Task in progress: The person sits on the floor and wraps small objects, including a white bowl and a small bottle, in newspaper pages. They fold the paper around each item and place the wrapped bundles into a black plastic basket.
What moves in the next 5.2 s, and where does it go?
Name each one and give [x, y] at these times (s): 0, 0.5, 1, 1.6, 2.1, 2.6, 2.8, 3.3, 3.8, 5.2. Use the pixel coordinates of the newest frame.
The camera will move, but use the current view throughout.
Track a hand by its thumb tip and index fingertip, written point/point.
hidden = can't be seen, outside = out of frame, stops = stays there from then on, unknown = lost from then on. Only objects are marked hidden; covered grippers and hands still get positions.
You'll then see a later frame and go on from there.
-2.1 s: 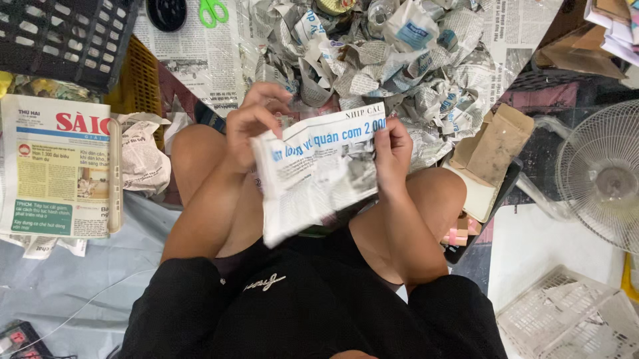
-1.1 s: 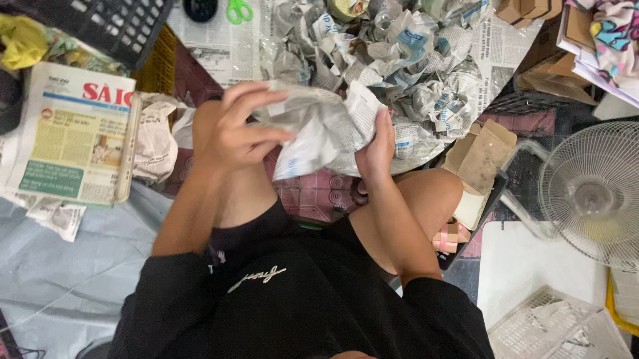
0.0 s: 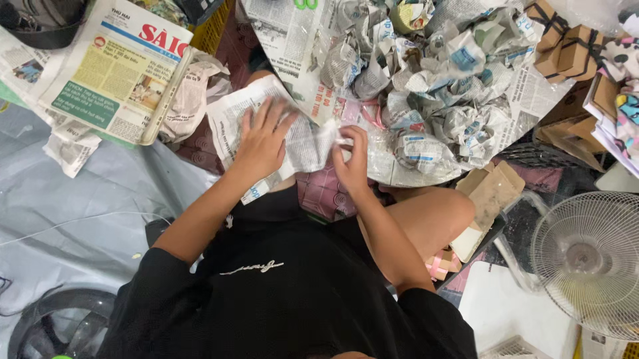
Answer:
small blue ceramic bowl: hidden outside outside outside outside outside [251, 88] [282, 122] [287, 135] [280, 140]
left hand: [284, 144]/[296, 114] [283, 140]/[291, 129] [302, 143]/[312, 126] [302, 140]/[307, 122] [298, 140]/[307, 124] [287, 157]/[295, 152] [290, 170]/[293, 159] [268, 188]/[276, 179] [233, 107]/[232, 97] [282, 156]/[278, 148]
right hand: [335, 145]/[341, 132] [311, 153]/[308, 123] outside outside outside [289, 22]/[281, 12] [267, 114]/[256, 105] [296, 151]/[275, 135] [294, 163]/[278, 153] [299, 154]/[289, 139]

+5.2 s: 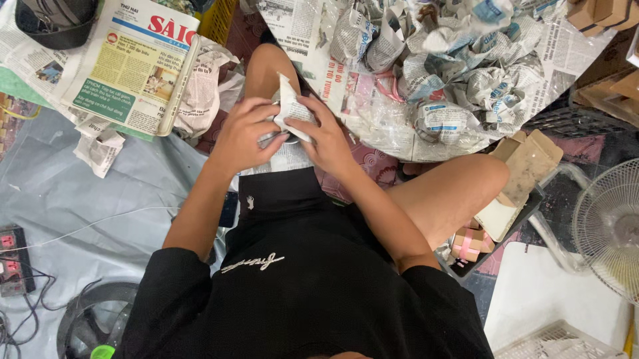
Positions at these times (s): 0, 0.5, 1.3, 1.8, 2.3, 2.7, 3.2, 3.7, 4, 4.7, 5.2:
newspaper sheet with blue headline: [285, 125] [277, 134] [262, 137] [262, 138] [259, 137] [262, 130] [266, 117] [267, 123] [269, 119] [319, 12] [323, 22]
left hand: [283, 139]/[278, 132] [276, 114]/[290, 105] [259, 102]/[274, 96] [262, 109]/[274, 102] [254, 119]/[257, 97] [236, 148]/[256, 145] [262, 126]/[258, 114] [255, 152]/[258, 132] [251, 141]/[255, 136] [312, 47]/[309, 39] [320, 63]/[329, 30]
right hand: [301, 137]/[288, 121] [294, 146]/[297, 112] [279, 165]/[271, 135] [298, 166]/[271, 137] [287, 145]/[270, 141] [286, 148]/[273, 140] [275, 149]/[276, 136] [280, 154]/[269, 141] [279, 150]/[264, 141] [325, 126]/[339, 92] [315, 134]/[320, 105]

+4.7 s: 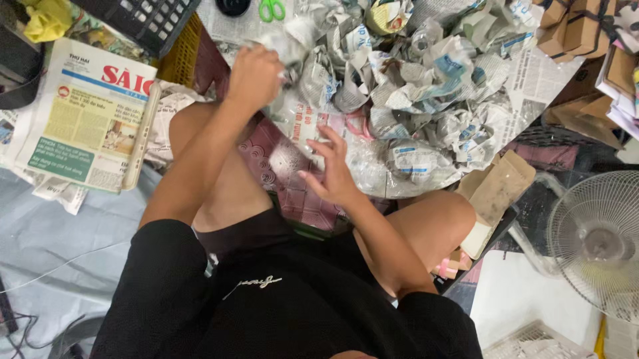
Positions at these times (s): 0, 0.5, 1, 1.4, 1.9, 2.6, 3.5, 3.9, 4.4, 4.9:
newspaper sheet with blue headline: [285, 45] [290, 57] [284, 76] stops
newspaper sheet with light blue panel: hidden hidden hidden hidden outside [304, 166] [371, 196] [361, 167] [267, 170] [243, 182]
left hand: [281, 81]/[276, 74] [291, 99]/[296, 66] outside outside outside [294, 163]/[280, 163] [356, 227]/[372, 183] [335, 153]/[337, 132] [218, 128]/[208, 120] [291, 197]/[283, 157]
right hand: [300, 170]/[310, 139] [290, 179]/[291, 152] [248, 182]/[241, 151] [224, 190]/[214, 159] [248, 194]/[242, 167] [312, 187]/[318, 165] [371, 202]/[375, 204] [398, 182]/[398, 183] [330, 179]/[335, 176] [286, 145]/[290, 112]

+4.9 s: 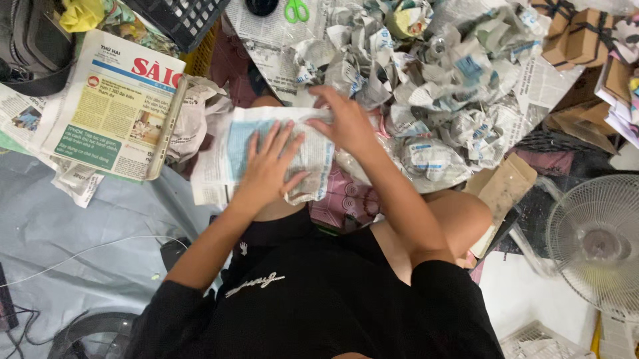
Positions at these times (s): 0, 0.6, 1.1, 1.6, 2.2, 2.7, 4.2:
newspaper sheet with light blue panel: [265, 157] [278, 153] [277, 154] [275, 148] [262, 131] [277, 155] [295, 157]
small white cup: hidden hidden hidden hidden [270, 153] [270, 177] hidden
left hand: [306, 174]/[302, 134] [307, 158]/[311, 135] [303, 153]/[307, 134] [299, 153]/[302, 135] [298, 197]/[297, 181] [226, 156]/[191, 134] [276, 176]/[266, 163]
right hand: [306, 122]/[312, 91] outside unknown

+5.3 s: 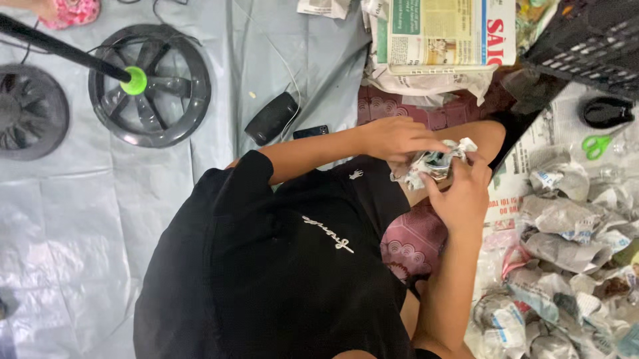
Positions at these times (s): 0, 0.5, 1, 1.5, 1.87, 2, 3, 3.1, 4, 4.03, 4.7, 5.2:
newspaper sheet with light blue panel: [435, 164] [450, 161] [468, 161] [465, 161] [461, 157] [462, 156] [474, 166] [472, 163] [479, 171] [484, 172] [638, 160] [594, 163]
left hand: [405, 163]/[442, 150] [446, 156]/[449, 151] [472, 154]/[497, 146] [466, 157]/[487, 154] [464, 146]/[481, 144] [465, 145]/[482, 143] [459, 178]/[493, 161] [464, 173]/[490, 159] [464, 183]/[508, 169] [465, 186]/[512, 171] [616, 171]/outside [572, 171]/[615, 160]
right hand: [426, 175]/[452, 160] [450, 170]/[454, 160] [467, 166]/[482, 159] [467, 162]/[501, 154] [440, 183]/[485, 165] [447, 178]/[479, 163] [465, 180]/[474, 176] [462, 178]/[474, 173] [463, 189]/[476, 178] [465, 191]/[478, 180] [522, 225]/[572, 231] [503, 206]/[533, 200]

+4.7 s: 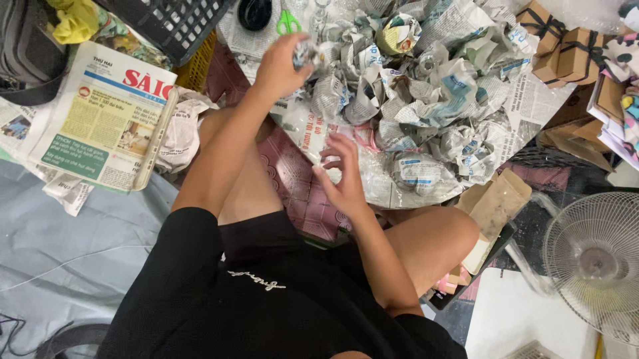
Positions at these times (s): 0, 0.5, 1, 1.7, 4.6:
newspaper sheet with light blue panel: [303, 55] [296, 82] [287, 77] stops
left hand: [310, 69]/[305, 38] [300, 96]/[300, 67] outside outside outside
right hand: [315, 168]/[328, 141] [295, 174]/[295, 154] [250, 181]/[239, 160] [227, 183]/[217, 163] [257, 157]/[252, 140]

